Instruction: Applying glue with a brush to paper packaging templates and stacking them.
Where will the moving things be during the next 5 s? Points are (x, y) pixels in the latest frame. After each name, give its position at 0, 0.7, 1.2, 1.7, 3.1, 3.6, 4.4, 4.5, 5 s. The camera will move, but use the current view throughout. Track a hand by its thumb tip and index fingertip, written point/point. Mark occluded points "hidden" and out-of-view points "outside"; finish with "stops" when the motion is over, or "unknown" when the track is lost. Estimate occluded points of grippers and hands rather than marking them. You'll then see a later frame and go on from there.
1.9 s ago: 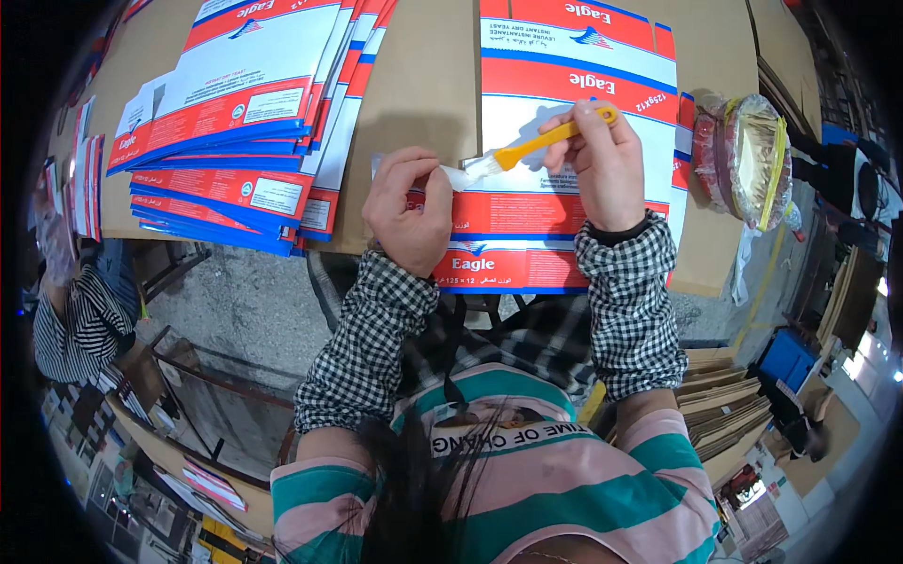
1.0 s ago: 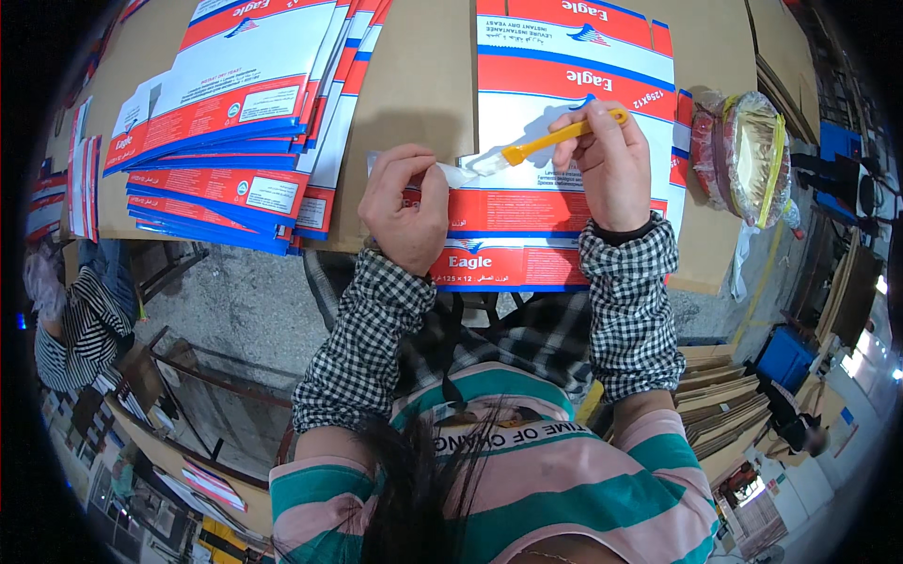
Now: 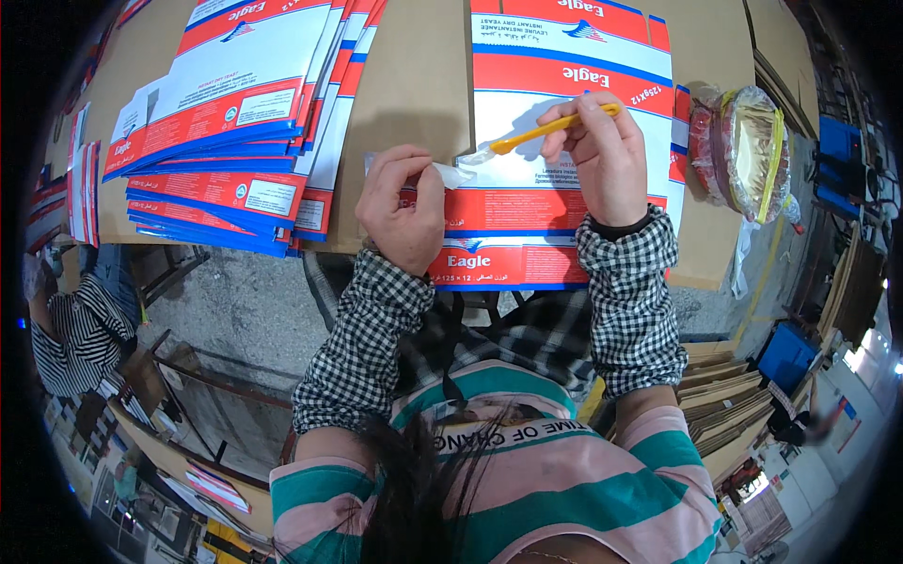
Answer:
yellow glue brush: (539, 133) (541, 140) (547, 134) (540, 137) (551, 145) (668, 238) (695, 298) (698, 303) (715, 331)
red, white and blue Eagle carton template: (557, 121) (558, 120) (559, 119) (557, 120) (561, 121) (552, 115) (545, 94) (546, 91) (528, 70)
left hand: (430, 167)/(427, 160) (430, 167)/(427, 160) (429, 169)/(426, 163) (424, 169)/(426, 160) (431, 166)/(428, 159) (436, 130)/(422, 119) (402, 186)/(355, 184) (404, 181)/(363, 180) (307, 136)/(305, 128)
right hand: (594, 100)/(570, 110) (592, 104)/(568, 114) (605, 101)/(579, 108) (589, 99)/(562, 111) (608, 110)/(582, 118) (725, 237)/(709, 231) (747, 304)/(733, 297) (750, 310)/(734, 303) (781, 349)/(763, 341)

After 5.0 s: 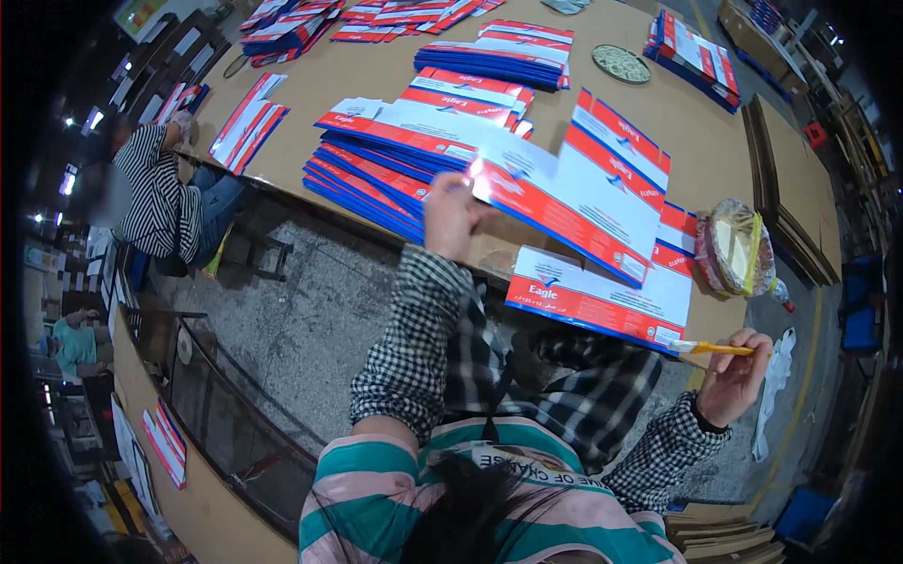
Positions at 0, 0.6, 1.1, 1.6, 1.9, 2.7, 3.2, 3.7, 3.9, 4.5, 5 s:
yellow glue brush: (711, 348) (663, 291) (687, 274) (691, 294) (698, 291) (724, 345) (691, 311) (646, 267) (632, 259) (603, 250) (596, 255)
red, white and blue Eagle carton template: (593, 190) (454, 133) (448, 121) (437, 124) stops
red, white and blue Eagle carton template: (519, 47) (519, 47) (522, 44) (526, 42) (528, 49) (626, 242) (623, 246) (620, 244) (620, 248) (616, 242) (613, 241)
left hand: (469, 181)/(467, 179) (324, 131)/(323, 132) (400, 94)/(387, 85) (525, 88)/(522, 54) (526, 78)/(526, 71) (635, 318)/(643, 294) (524, 282)/(533, 225) (535, 267)/(540, 233) (537, 265)/(538, 240) (532, 262)/(533, 249) (529, 260)/(529, 252)
right hand: (769, 348)/(750, 344) (724, 272)/(704, 276) (742, 264)/(723, 265) (733, 284)/(721, 289) (743, 281)/(730, 283) (771, 349)/(759, 342) (742, 305)/(726, 303) (689, 255)/(675, 258) (675, 244)/(660, 248) (640, 235)/(624, 241) (626, 241)/(615, 245)

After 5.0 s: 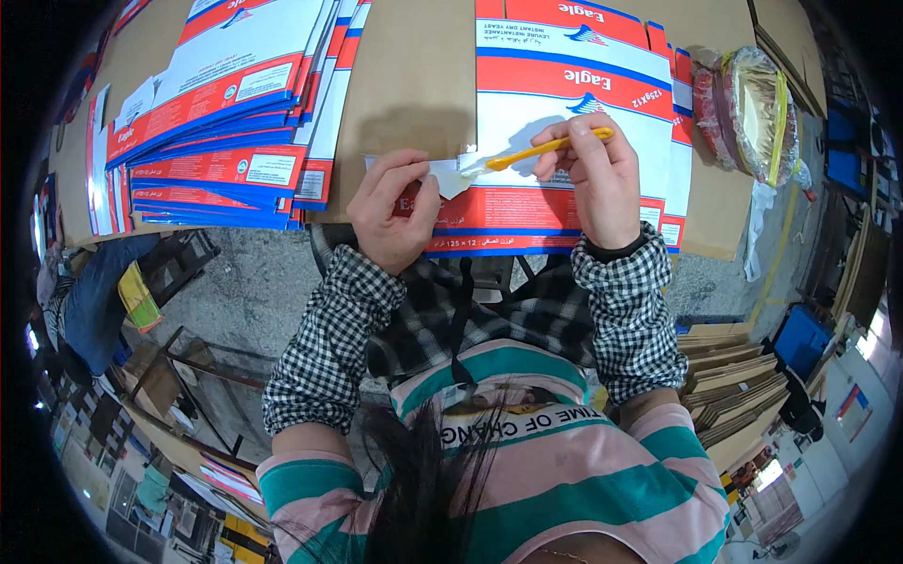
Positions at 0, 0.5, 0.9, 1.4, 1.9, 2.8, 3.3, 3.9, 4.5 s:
yellow glue brush: (533, 152) (535, 161) (541, 173) (536, 174) (537, 173) (534, 168) (539, 146) (530, 156) (534, 153)
right hand: (583, 124)/(563, 130) (582, 141)/(564, 145) (579, 159)/(563, 159) (577, 163)/(561, 161) (581, 164)/(564, 161) (581, 146)/(565, 149) (588, 138)/(564, 126) (576, 145)/(556, 141) (576, 145)/(556, 138)

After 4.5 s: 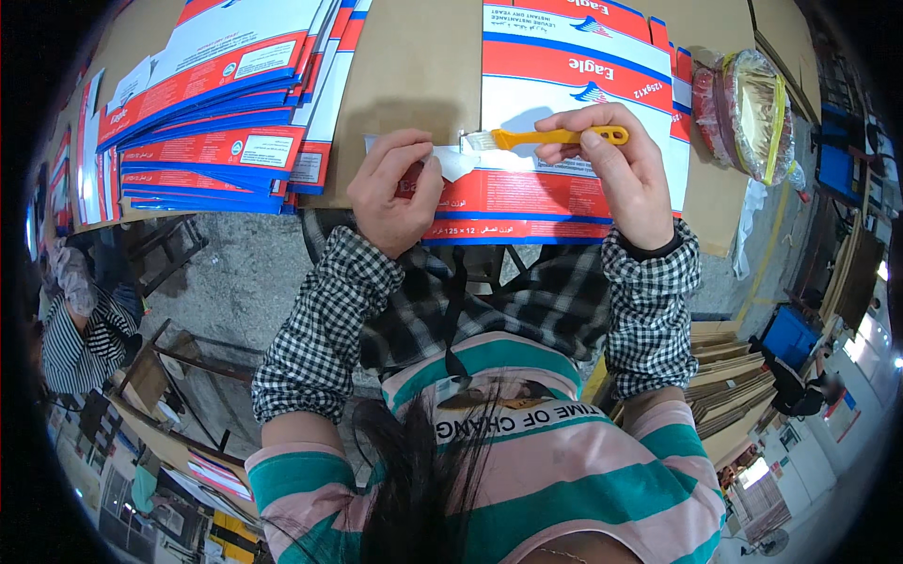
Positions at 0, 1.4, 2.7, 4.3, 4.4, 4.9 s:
yellow glue brush: (545, 138) (543, 128) hidden (540, 142) (539, 146) (601, 137)

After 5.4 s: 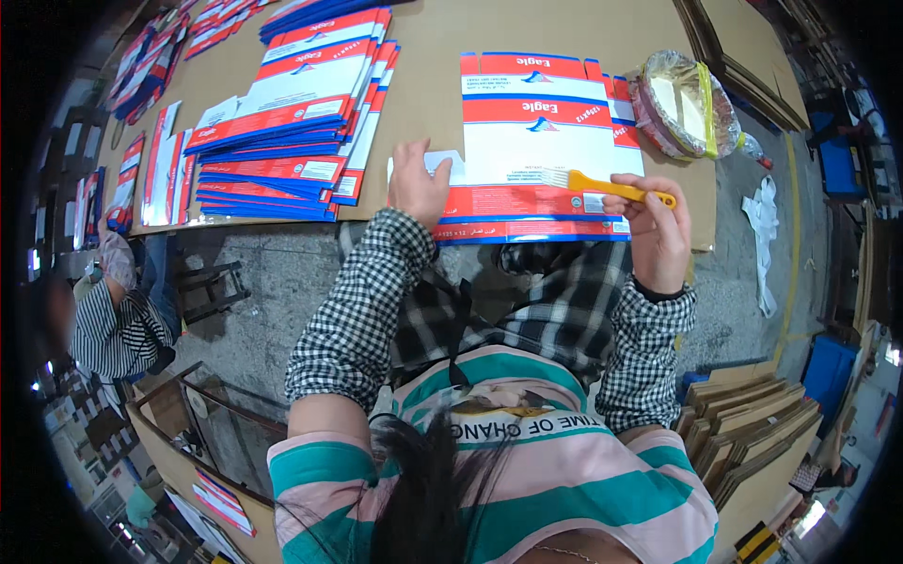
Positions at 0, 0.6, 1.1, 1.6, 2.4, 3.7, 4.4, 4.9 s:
yellow glue brush: (604, 186) (690, 185) (762, 184) (681, 126) (649, 111) (652, 121) (644, 107) (643, 108)
red, white and blue Eagle carton template: (535, 144) (516, 140) (358, 37) (331, 83) (323, 104) (272, 99) (295, 129) (331, 112)
fanned stack of Eagle carton templates: (288, 141) (288, 141) (288, 141) (288, 141) (288, 141) (324, 114) (314, 134) (312, 147)
left hand: (442, 161)/(429, 148) (413, 218)/(425, 181) (211, 118)/(216, 79) (217, 148)/(221, 132) (283, 112)/(259, 113) (410, 46)/(386, 44) (271, 71)/(252, 88) (279, 90)/(255, 109)
right hand: (655, 194)/(641, 183) (734, 224)/(724, 199) (802, 257)/(802, 225) (751, 173)/(738, 145) (717, 138)/(700, 119) (709, 137)/(697, 123) (697, 119)/(682, 105) (705, 130)/(689, 110)

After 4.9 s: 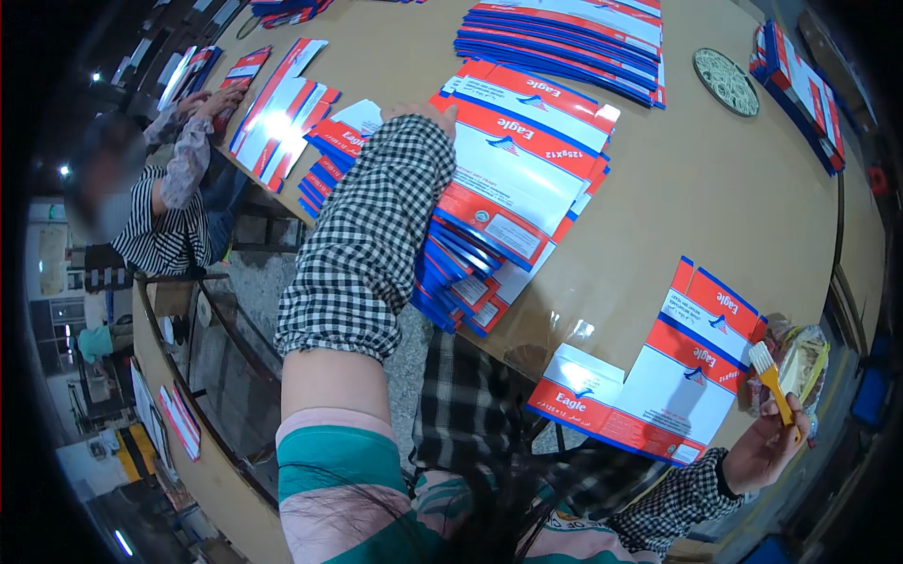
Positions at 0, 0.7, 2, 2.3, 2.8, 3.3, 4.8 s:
yellow glue brush: (773, 385) (777, 381) (791, 441) (775, 450) (802, 424) (800, 407) (791, 390)
red, white and blue Eagle carton template: (494, 162) (495, 166) (515, 164) stops
red, white and blue Eagle carton template: (607, 17) (607, 17) (700, 272) (698, 352) (675, 342) (673, 334) (678, 331)
left hand: (452, 108)/(413, 110) (477, 112)/(459, 82) (679, 320)/(694, 297) (638, 385)/(657, 345) (567, 345)/(582, 297) (575, 316)/(580, 283) (580, 300)/(576, 295)
right hand: (796, 437)/(799, 414) (799, 429)/(801, 406) (794, 500)/(805, 479) (780, 500)/(790, 479) (808, 448)/(813, 435) (810, 422)/(813, 408) (804, 400)/(803, 390)

